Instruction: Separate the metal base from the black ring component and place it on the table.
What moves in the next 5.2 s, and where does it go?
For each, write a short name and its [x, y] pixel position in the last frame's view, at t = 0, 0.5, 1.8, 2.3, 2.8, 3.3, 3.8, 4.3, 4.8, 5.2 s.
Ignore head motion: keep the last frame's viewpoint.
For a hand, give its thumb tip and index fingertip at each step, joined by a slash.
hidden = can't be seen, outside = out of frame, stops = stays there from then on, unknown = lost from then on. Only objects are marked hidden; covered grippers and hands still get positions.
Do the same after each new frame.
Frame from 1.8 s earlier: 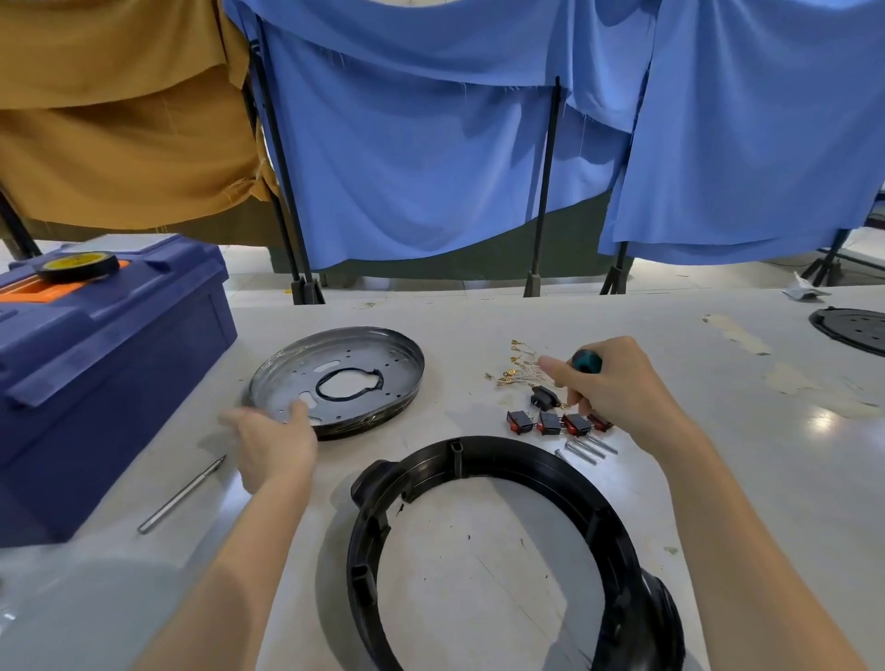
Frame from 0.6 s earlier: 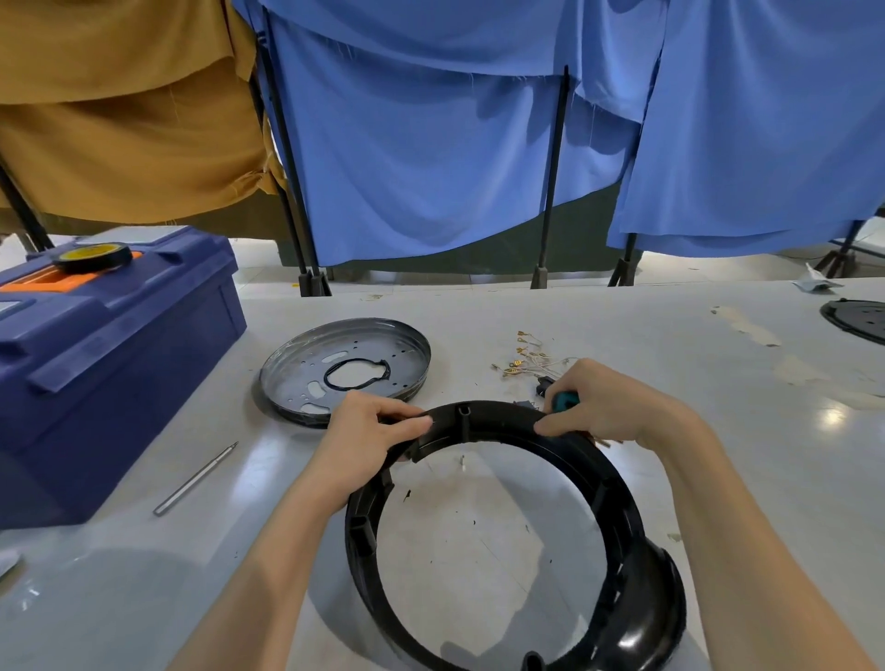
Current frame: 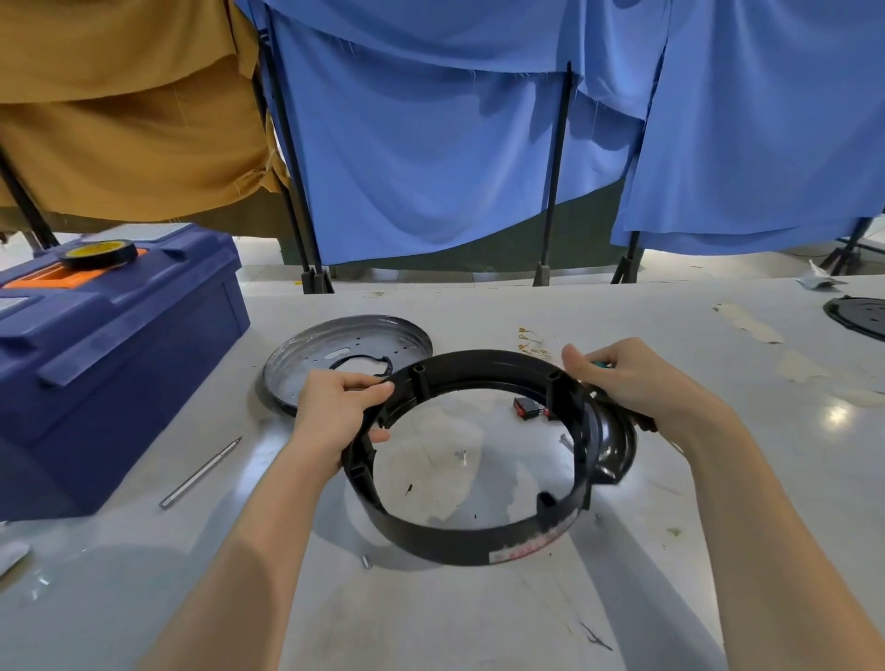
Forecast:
black plastic ring: [477, 457] [499, 438] [552, 344] [545, 356] [515, 373] [518, 373] [540, 351] [539, 349] [536, 354] [500, 370]
teal-handled screwdriver: [643, 419] [656, 417] [668, 424] [664, 426] [640, 434] [647, 432] [659, 419] [657, 417] [662, 424] [650, 429]
left hand: [391, 388]/[391, 384] [364, 352]/[383, 363] [598, 441]/[593, 434] [530, 465]/[526, 458] [399, 581]/[409, 537] [384, 558]/[399, 546] [582, 463]/[586, 450] [614, 458]/[620, 432] [607, 444]/[575, 430] [525, 458]/[513, 440]
right hand: [555, 346]/[584, 400] [582, 385]/[584, 395] [634, 357]/[670, 363] [627, 361]/[659, 365] [596, 365]/[622, 369] [602, 361]/[630, 368] [624, 345]/[659, 357] [622, 341]/[653, 354] [619, 352]/[648, 362] [590, 366]/[585, 366]

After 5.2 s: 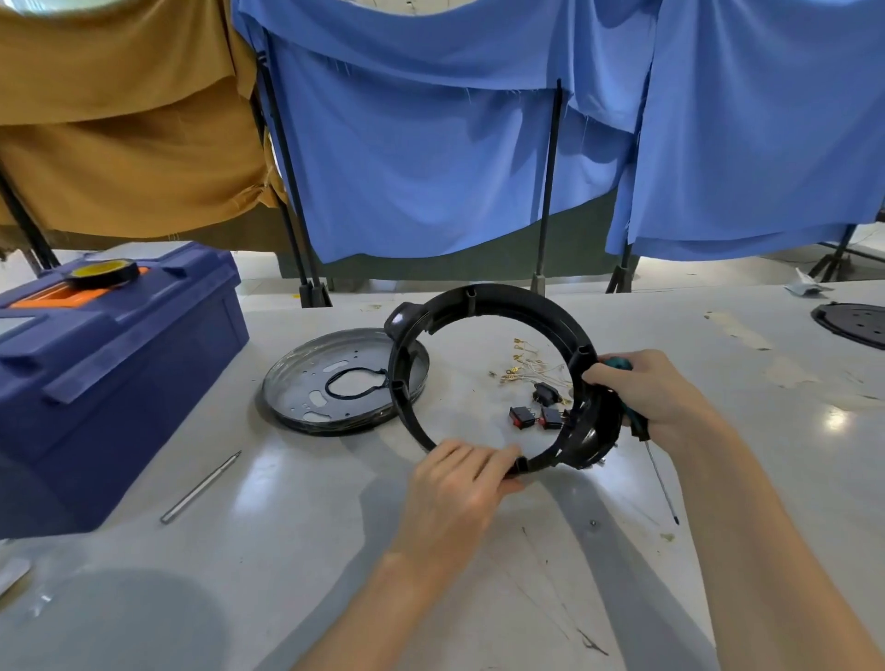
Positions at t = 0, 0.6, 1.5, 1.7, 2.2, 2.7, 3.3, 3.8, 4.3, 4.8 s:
black plastic ring: [495, 380] [486, 340] [432, 354] [429, 356] [405, 369] [409, 369] [424, 378] [420, 364] [436, 362] [444, 391]
teal-handled screwdriver: [642, 436] [650, 422] [648, 436] [647, 435] [641, 432] [632, 427] [604, 427] [607, 421] [673, 406] [684, 482]
left hand: [521, 466]/[508, 449] [474, 380]/[496, 341] [368, 379]/[375, 369] [363, 386]/[368, 377] [335, 409]/[339, 399] [336, 413]/[340, 393] [358, 427]/[351, 397] [339, 407]/[341, 385] [375, 357]/[388, 333] [407, 389]/[429, 373]
right hand: [583, 375]/[578, 375] [615, 315]/[604, 351] [599, 361]/[600, 371] [602, 358]/[601, 369] [604, 354]/[601, 368] [600, 348]/[594, 361] [547, 350]/[538, 354] [556, 336]/[549, 346] [621, 317]/[622, 335] [600, 539]/[605, 515]

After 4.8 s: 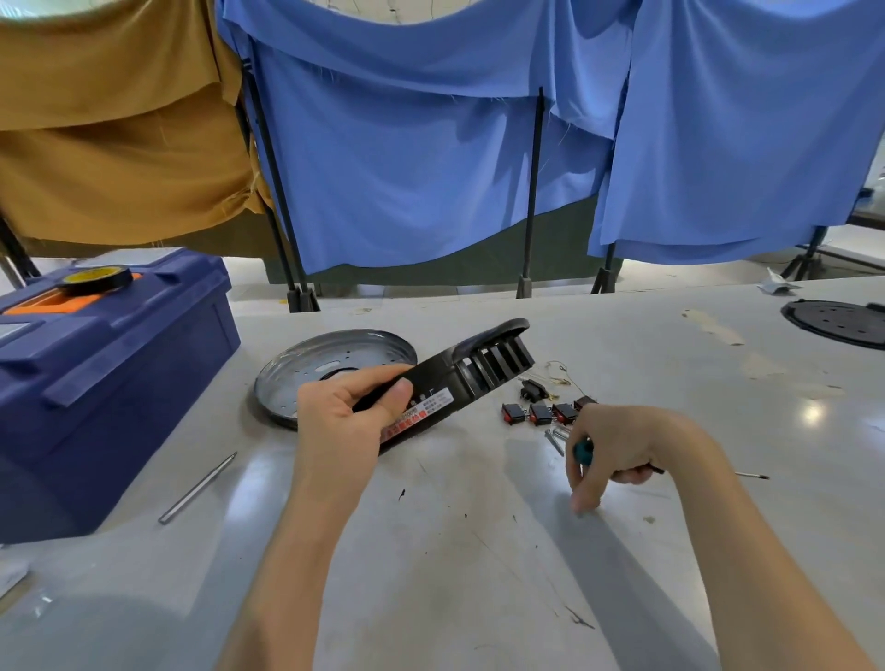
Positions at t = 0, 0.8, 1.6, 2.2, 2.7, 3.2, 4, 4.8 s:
black plastic ring: [436, 385] [447, 380] [433, 493] [431, 490] [428, 495] [427, 493] [427, 495] [428, 481]
teal-handled screwdriver: [661, 466] [616, 422] [636, 352] [559, 430] [553, 443] [547, 447] [543, 457] [550, 437]
tiny metal nut: [578, 513] hidden [595, 445] hidden hidden hidden hidden hidden
left hand: [401, 384]/[422, 367] [415, 377]/[433, 361] [527, 664]/[526, 581] [546, 534]/[518, 522] [534, 603]/[495, 587] [510, 569]/[491, 569] [510, 556]/[482, 566] [518, 520]/[485, 535]
right hand: [585, 522]/[589, 501] [608, 448]/[605, 444] [645, 255]/[642, 294] [554, 340]/[583, 376] [553, 356]/[580, 395] [537, 370]/[569, 413] [529, 374]/[560, 414] [549, 356]/[579, 399]

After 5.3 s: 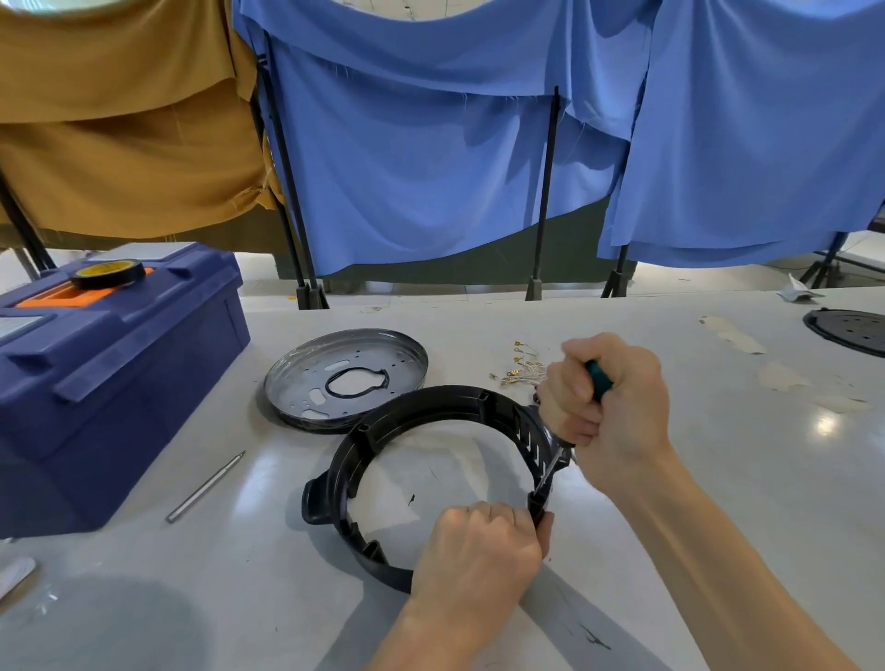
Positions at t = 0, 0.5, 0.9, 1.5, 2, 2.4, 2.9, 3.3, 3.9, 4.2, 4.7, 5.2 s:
black plastic ring: [437, 487] [435, 489] [436, 490] [434, 491] [441, 507] [443, 540] [441, 542] [443, 544] [443, 542] [440, 538] [433, 537] [433, 536]
teal-handled screwdriver: [564, 443] [576, 436] [559, 452] [555, 455] [561, 462] [570, 461] [572, 460] [572, 463] [567, 468] [546, 447] [571, 453] [553, 446]
left hand: [532, 525]/[498, 549] [528, 529]/[495, 543] [532, 529]/[496, 548] [531, 528]/[497, 550] [545, 574]/[514, 583] [618, 567]/[538, 533] [522, 505]/[575, 474] [546, 527]/[571, 480] [538, 517]/[546, 488] [545, 505]/[567, 456] [543, 509]/[560, 460] [535, 485]/[563, 454]
right hand: [565, 351]/[595, 399] [603, 347]/[629, 398] [565, 368]/[592, 415] [549, 377]/[579, 425] [537, 386]/[573, 430] [543, 383]/[583, 422] [556, 378]/[589, 420] [561, 385]/[594, 427] [546, 391]/[585, 432] [513, 414]/[556, 455] [558, 380]/[590, 430] [524, 408]/[564, 450]

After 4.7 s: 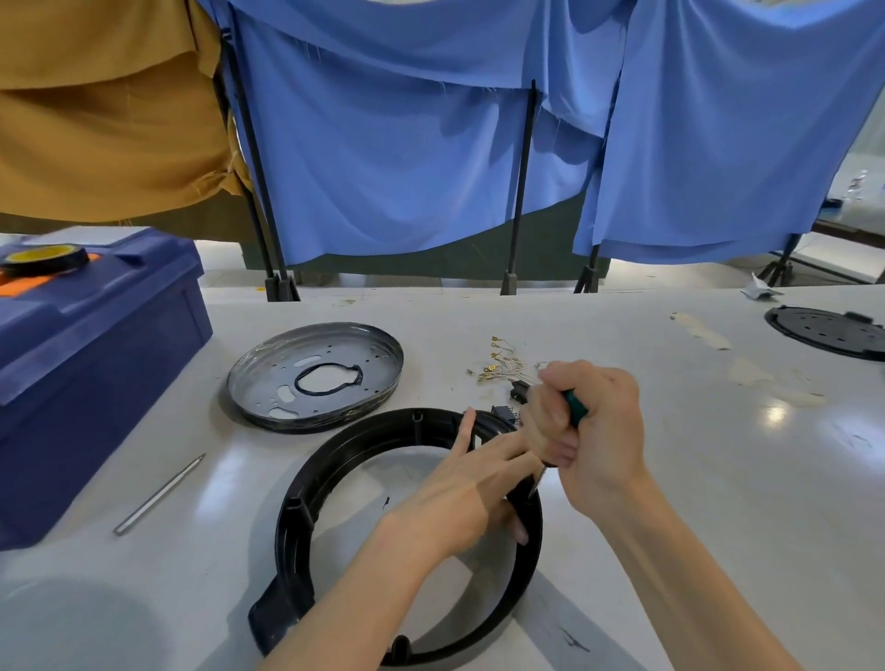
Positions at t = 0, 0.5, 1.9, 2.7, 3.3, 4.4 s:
black plastic ring: [408, 540] [408, 538] [396, 481] [385, 493] [389, 526] [451, 526]
teal-handled screwdriver: [552, 454] [534, 447] [597, 477] [607, 452] [641, 429] [625, 435]
left hand: [520, 508]/[537, 457] [512, 483]/[541, 451] [460, 381]/[471, 359] [470, 415]/[485, 404] [497, 488]/[509, 450] [394, 416]/[394, 392]
right hand: [539, 378]/[572, 430] [504, 407]/[545, 451] [555, 374]/[574, 406] [608, 361]/[599, 377] [718, 400]/[660, 412] [630, 445]/[644, 440]

